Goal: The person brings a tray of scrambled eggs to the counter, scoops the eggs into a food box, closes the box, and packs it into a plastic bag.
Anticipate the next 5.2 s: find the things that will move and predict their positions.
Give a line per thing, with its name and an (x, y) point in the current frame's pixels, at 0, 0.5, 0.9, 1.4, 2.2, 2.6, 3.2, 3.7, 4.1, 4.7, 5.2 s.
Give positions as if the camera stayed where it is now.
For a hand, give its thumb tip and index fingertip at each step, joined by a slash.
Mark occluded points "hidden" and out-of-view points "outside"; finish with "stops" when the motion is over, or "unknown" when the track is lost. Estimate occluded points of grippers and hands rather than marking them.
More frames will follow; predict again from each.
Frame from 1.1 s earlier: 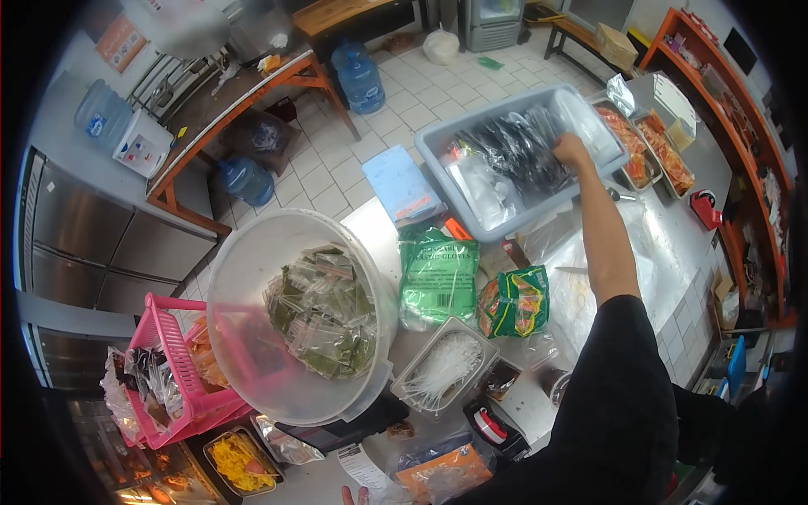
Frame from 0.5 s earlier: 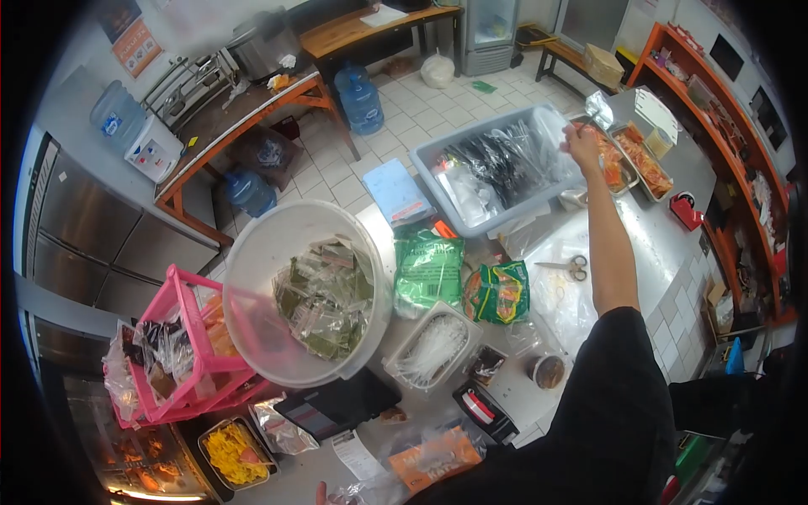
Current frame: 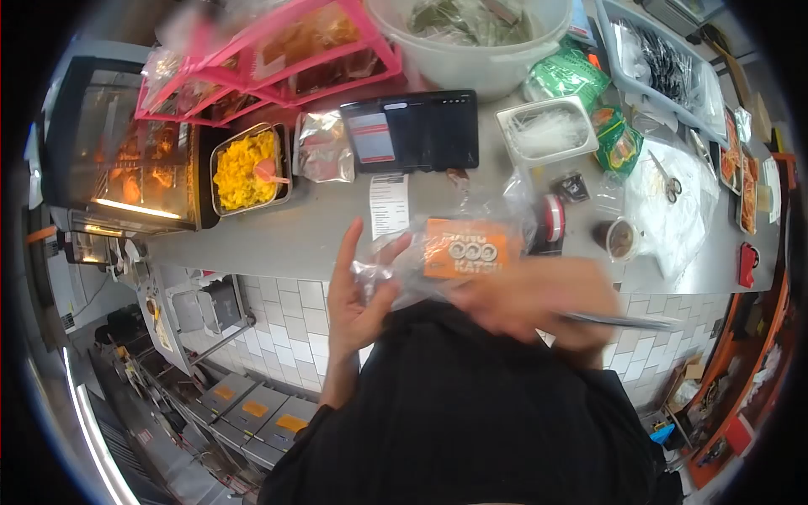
orange food box: (472, 249) (472, 249) (472, 249) (472, 249) (472, 249) (472, 252) (467, 284) (427, 235) (481, 250) (469, 250) (453, 248)
clear plastic bag: (442, 252) (440, 279) (453, 269) (431, 316) (472, 264) (450, 244) (421, 279) (355, 245) (452, 277) (458, 271) (445, 286)
white zip tie: hidden hidden hidden hidden hidden hidden hidden hidden (603, 149) (598, 116) (478, 261)
left hand: (390, 281)/(349, 221) (418, 324)/(397, 282) (396, 312)/(368, 259) (366, 323)/(313, 257) (483, 306)/(472, 244) (481, 281)/(454, 220) (429, 271)/(473, 227) (416, 238)/(414, 144) (480, 276)/(488, 231) (471, 267)/(463, 255) (453, 281)/(458, 266)
right hand: (510, 329)/(496, 321) (455, 259)/(456, 253) (465, 226)/(463, 223) (561, 350)/(589, 304) (453, 263)/(446, 226) (425, 269)/(410, 249) (510, 222)/(478, 213) (575, 217)/(602, 203) (607, 158)/(610, 147) (599, 117)/(604, 115) (476, 251)/(478, 242)

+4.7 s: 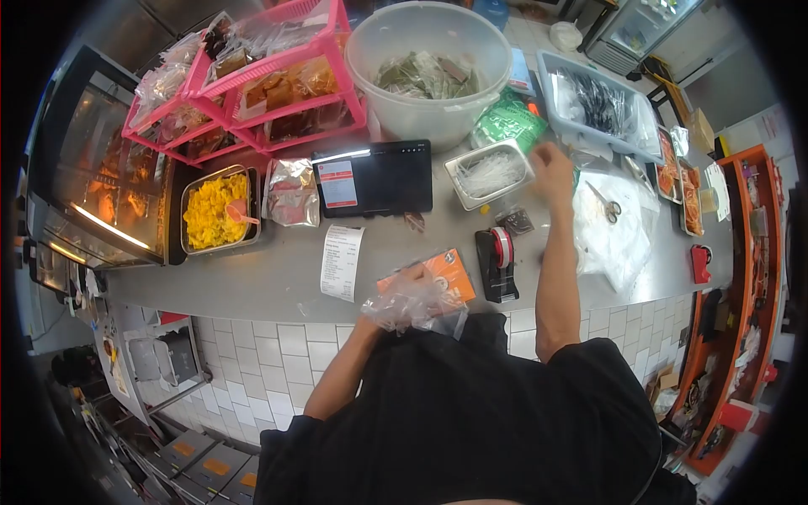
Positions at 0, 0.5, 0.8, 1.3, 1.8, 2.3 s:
orange food box: (429, 283) (412, 281) (418, 280) (403, 298) (422, 291) (424, 291)
clear plastic bag: (420, 300) (410, 313) (424, 309) (407, 263) (393, 281) (394, 284)
white zip tie: (535, 154) (439, 286) (435, 289) (429, 292) stops
left hand: (433, 295)/(425, 286) (417, 308)/(421, 293) (418, 304)/(424, 289) (416, 286)/(406, 264) (417, 289)/(418, 292) (418, 291)/(420, 288)
right hand: (536, 155)/(540, 153) (436, 277)/(438, 269) (434, 286)/(434, 263) (432, 278)/(439, 257) (430, 300)/(429, 298) (427, 297)/(432, 295)

